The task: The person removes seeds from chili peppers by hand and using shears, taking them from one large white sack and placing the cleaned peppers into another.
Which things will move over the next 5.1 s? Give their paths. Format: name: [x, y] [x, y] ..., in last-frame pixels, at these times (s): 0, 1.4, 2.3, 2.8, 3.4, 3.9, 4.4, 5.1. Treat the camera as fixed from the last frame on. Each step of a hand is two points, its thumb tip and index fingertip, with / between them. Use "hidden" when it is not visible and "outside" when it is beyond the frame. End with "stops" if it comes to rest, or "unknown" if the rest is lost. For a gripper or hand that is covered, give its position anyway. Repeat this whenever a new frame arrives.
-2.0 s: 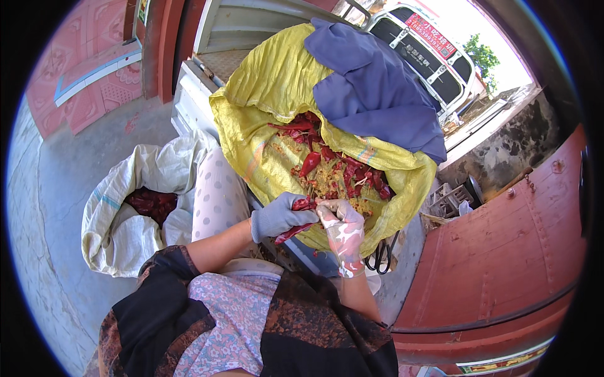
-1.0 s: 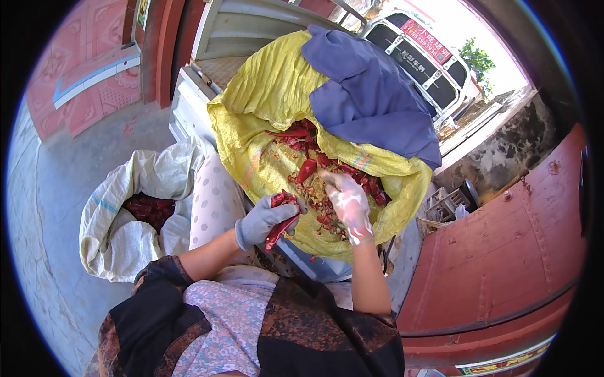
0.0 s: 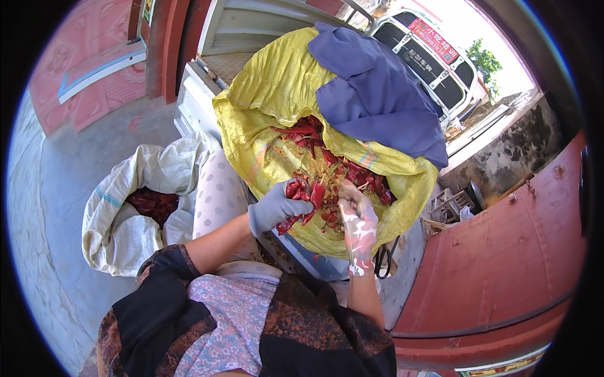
bunch of dried red chili peppers: [293, 204] [303, 220] [303, 217] [303, 211] [286, 200] [289, 207] [300, 210] [301, 215]
plump dried red chili pepper: [317, 195] [315, 217] [314, 214] [315, 209] [298, 191] hidden hidden hidden
left hand: [313, 209]/[314, 200] [317, 232]/[314, 232] [320, 228]/[320, 229] [321, 220]/[323, 220] [304, 200]/[311, 195] [304, 208]/[308, 206] [318, 205]/[323, 206] [315, 215]/[323, 211]
right hand: [337, 205]/[341, 188] [326, 213]/[324, 211] [322, 211]/[323, 207] [330, 202]/[324, 198] [334, 220]/[332, 216] [356, 202]/[362, 191] [343, 220]/[337, 202] [331, 214]/[331, 203]

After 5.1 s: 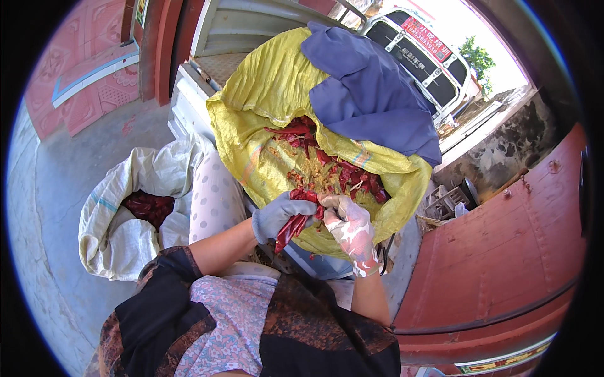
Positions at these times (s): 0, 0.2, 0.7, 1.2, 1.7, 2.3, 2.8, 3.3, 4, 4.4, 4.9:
bunch of dried red chili peppers: [296, 215] [296, 214] [298, 217] [301, 216] [297, 214] [302, 201] [304, 199] [151, 176] hidden hidden hidden
left hand: [311, 214]/[318, 211] [316, 214]/[321, 215] [317, 221]/[316, 224] [320, 213]/[320, 216] [316, 207]/[313, 213] [317, 201]/[315, 208] [326, 199]/[324, 197] [156, 162]/[155, 166] [163, 198]/[156, 185] [197, 195]/[194, 190] [193, 185]/[195, 175]
right hand: [326, 213]/[326, 202] [326, 211]/[324, 203] [326, 212]/[327, 207] [328, 202]/[327, 203] [327, 199]/[325, 195] [323, 190]/[330, 192] [350, 183]/[350, 191] [314, 230]/[313, 228] [314, 111]/[318, 103] [295, 137]/[302, 126] [345, 171]/[349, 157]

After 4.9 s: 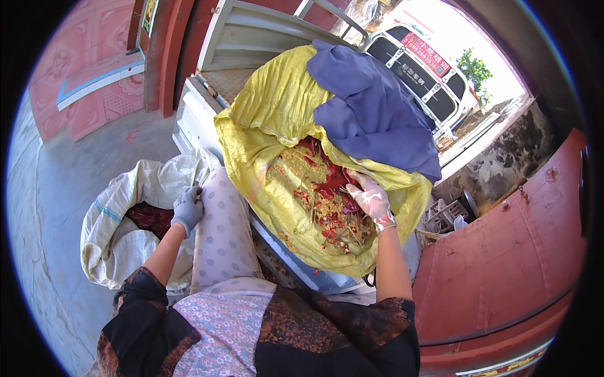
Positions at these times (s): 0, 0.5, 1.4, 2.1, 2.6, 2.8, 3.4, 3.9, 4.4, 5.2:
dark red dried chili pepper: hidden hidden [342, 223] [319, 214] [317, 226] [318, 226] [324, 230] [320, 227] [305, 219] [300, 220]
left hand: [198, 199]/[200, 190] [302, 218]/[306, 202] [334, 223]/[339, 222] [310, 215]/[316, 210] [320, 239]/[333, 211] [325, 240]/[335, 235] [326, 242]/[320, 245] [322, 237]/[322, 238] [309, 228]/[315, 225] [308, 209]/[314, 215]
right hand: [348, 188]/[352, 175] [353, 206]/[356, 192] [368, 226]/[369, 215] [335, 256]/[331, 243] [331, 225]/[330, 217] [327, 228]/[329, 220] [339, 219]/[329, 221] [361, 209]/[353, 209] [327, 197]/[332, 187] [330, 206]/[330, 201]

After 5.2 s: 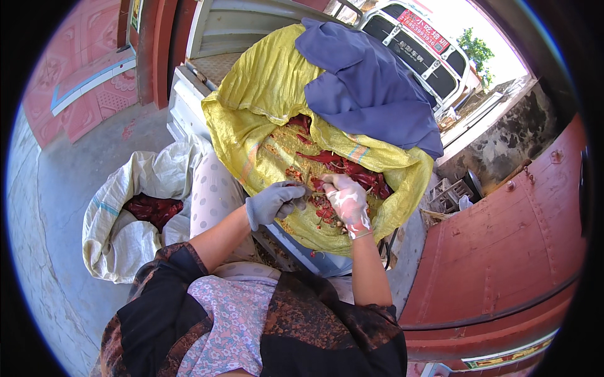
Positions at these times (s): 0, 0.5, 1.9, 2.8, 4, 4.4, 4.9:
dark red dried chili pepper: [294, 200] [303, 209] [297, 223] stops
small dried red chili pepper: [318, 183] [313, 206] [302, 224] [310, 228] [304, 225] stops
left hand: [302, 189]/[309, 195] [309, 208]/[313, 220] [308, 234]/[301, 235] [311, 237]/[312, 235] [303, 230]/[304, 224] [308, 229]/[308, 223] [304, 228]/[303, 224]
right hand: [325, 184]/[325, 179] [323, 205]/[317, 195] [310, 227]/[312, 222] [326, 212]/[319, 212] [311, 230]/[314, 227] [320, 226]/[320, 216] [313, 235]/[316, 230]

